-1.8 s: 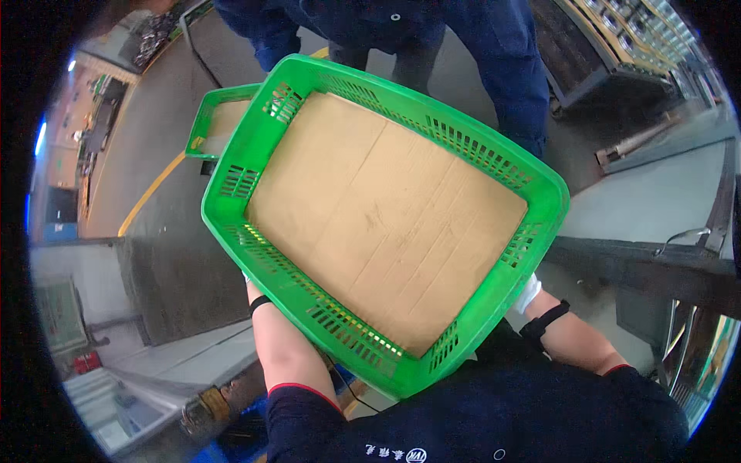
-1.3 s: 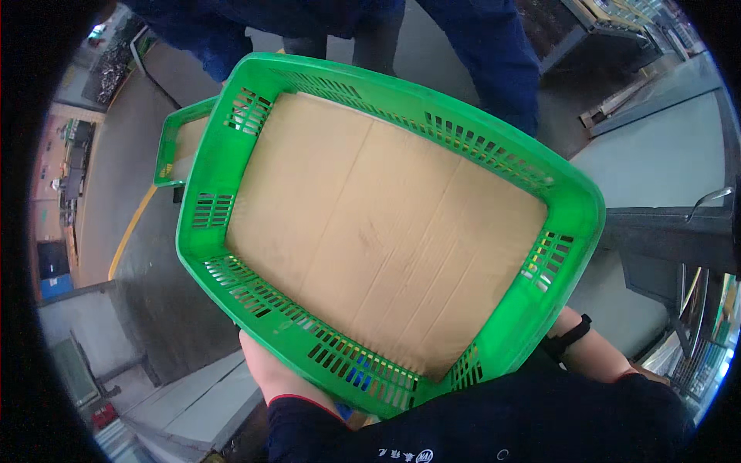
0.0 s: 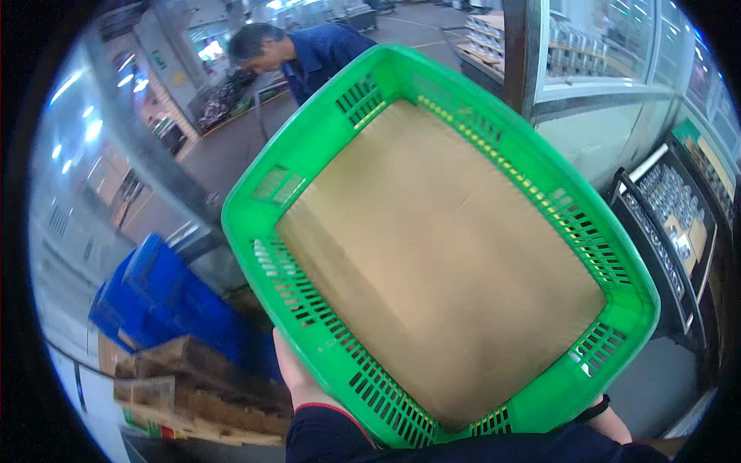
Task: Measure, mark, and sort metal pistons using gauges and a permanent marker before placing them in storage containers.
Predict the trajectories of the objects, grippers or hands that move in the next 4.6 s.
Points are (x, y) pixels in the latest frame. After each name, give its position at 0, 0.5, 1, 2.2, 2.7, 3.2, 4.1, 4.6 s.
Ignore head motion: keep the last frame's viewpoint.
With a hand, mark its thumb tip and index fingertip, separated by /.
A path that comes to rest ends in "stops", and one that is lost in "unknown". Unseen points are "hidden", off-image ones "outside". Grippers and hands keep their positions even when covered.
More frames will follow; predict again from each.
nested green and yellow baskets: (440, 255) (373, 258) (306, 406) (187, 428) outside (244, 462) stops
green basket with two loose cardboard strips: (311, 141) (311, 141) (311, 141) (311, 141) (311, 141) (311, 141) (567, 130) (564, 153)
left hand: (276, 212)/(293, 205) (223, 385)/(229, 371) outside outside outside outside (535, 138)/(512, 138) (526, 180)/(520, 176)
right hand: (511, 237)/(493, 235) (377, 298)/(364, 304) (270, 355)/(266, 365) (168, 384)/(174, 391) (189, 392)/(197, 397) (346, 329)/(344, 331) (600, 177)/(600, 195) (606, 210)/(600, 215)

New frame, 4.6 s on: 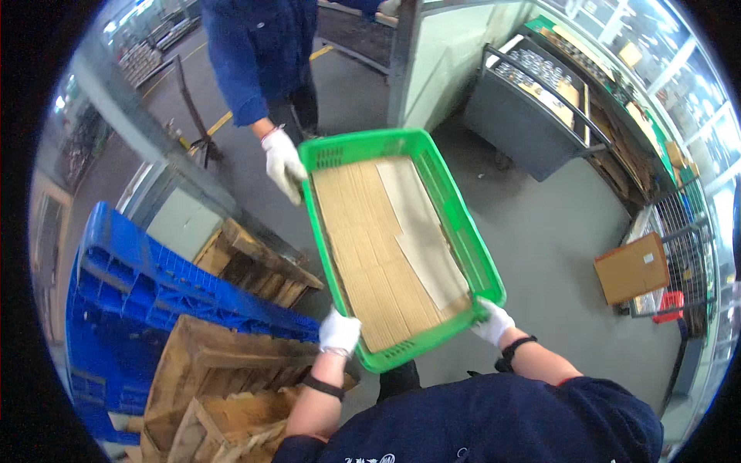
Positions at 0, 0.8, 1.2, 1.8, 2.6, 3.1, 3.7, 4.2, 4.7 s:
green basket with two loose cardboard strips: (396, 245) (485, 393) outside hidden hidden hidden hidden hidden hidden
left hand: (353, 320)/(342, 307) (479, 455)/(448, 451) outside unknown
right hand: (481, 296)/(472, 296) (557, 362)/(550, 363) (539, 422)/(521, 422) outside unknown

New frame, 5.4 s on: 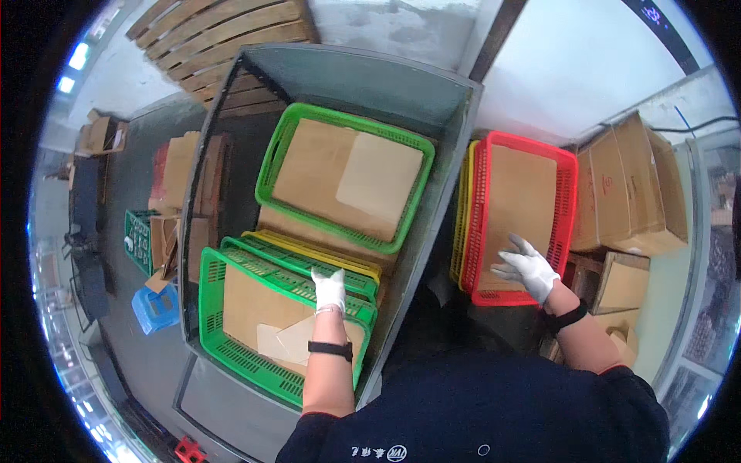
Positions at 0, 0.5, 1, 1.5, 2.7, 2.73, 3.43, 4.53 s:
red cardboard-lined basket: (521, 218) (524, 221) (519, 219) (509, 257) (675, 232) (676, 235) (657, 261) (657, 261)
yellow basket with cardboard sheets: (467, 218) (467, 218) (467, 218) (467, 218) (467, 218) (467, 218) (467, 218) (499, 203)
left hand: (343, 268)/(314, 267) (481, 277)/(474, 258) (465, 240)/(463, 232) (434, 239)/(436, 218) (645, 264)/(646, 238) (643, 264)/(641, 238) (463, 253)/(443, 242) (514, 274)/(508, 270)
right hand: (505, 254)/(510, 237) (517, 310)/(519, 302) (522, 335)/(521, 329) (507, 336)/(502, 329) (625, 315)/(624, 312) (628, 320)/(626, 315) (521, 312)/(517, 314) (523, 328)/(517, 314)

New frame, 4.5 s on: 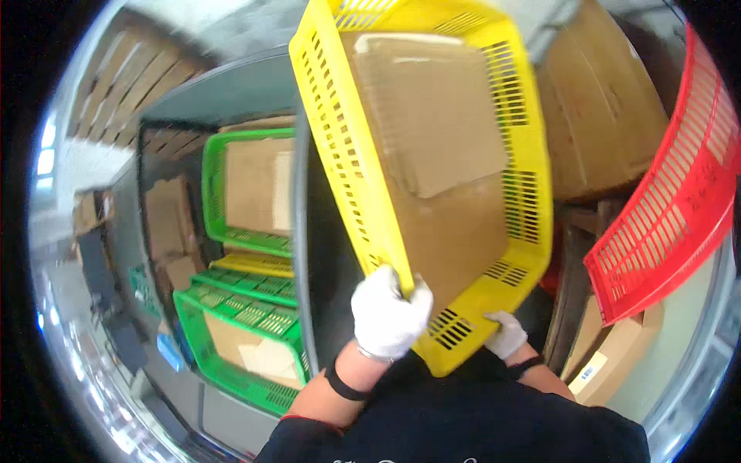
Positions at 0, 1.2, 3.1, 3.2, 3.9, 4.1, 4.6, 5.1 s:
yellow basket with cardboard sheets: (426, 168) (242, 200) stops
green cardboard-lined basket: hidden (452, 179) (447, 209) (448, 206) (336, 223) (324, 221) (377, 195) (383, 206)
left hand: (410, 282)/(401, 277) (341, 306)/(312, 288) (455, 273)/(426, 234) (457, 278)/(428, 237) (355, 379)/(297, 347) (324, 370)/(284, 341) (272, 340)/(267, 327) (276, 333)/(275, 330)
right hand: (485, 324)/(478, 305) (475, 255)/(476, 249) (502, 303)/(502, 300) (502, 305)/(502, 303) (500, 304)/(486, 307) (512, 285)/(498, 284) (511, 265)/(517, 263) (518, 268)/(519, 263)

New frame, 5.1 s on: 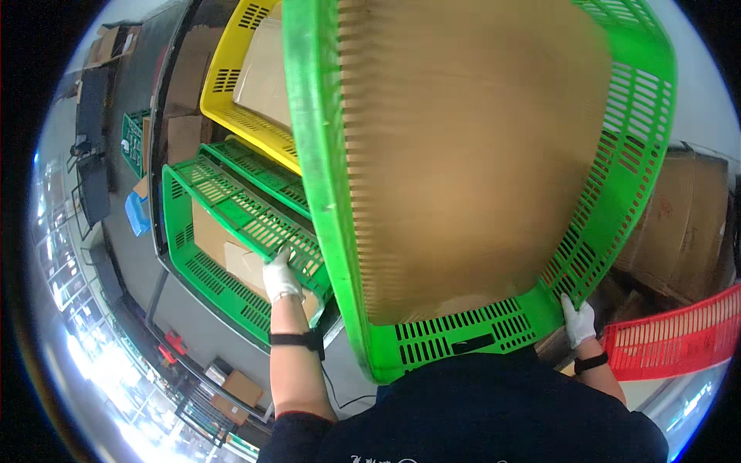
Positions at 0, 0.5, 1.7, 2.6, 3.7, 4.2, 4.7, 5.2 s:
green basket with two loose cardboard strips: (243, 249) (242, 251) (239, 296) stops
green cardboard-lined basket: (469, 168) (509, 167) (496, 184) (273, 320) (209, 368) (209, 339) (231, 295) (192, 232)
left hand: (286, 251)/(282, 245) (281, 254)/(275, 248) (380, 368)/(361, 322) (195, 345)/(182, 321) (238, 403)/(223, 397) (248, 391)/(234, 379) (264, 373)/(278, 355) (214, 340)/(211, 328)
right hand: (563, 298)/(562, 292) (563, 299)/(564, 296) (590, 274)/(592, 270) (419, 366)/(418, 350) (231, 287)/(247, 251) (270, 236)/(280, 211) (317, 236)/(324, 215) (388, 196)/(372, 174)

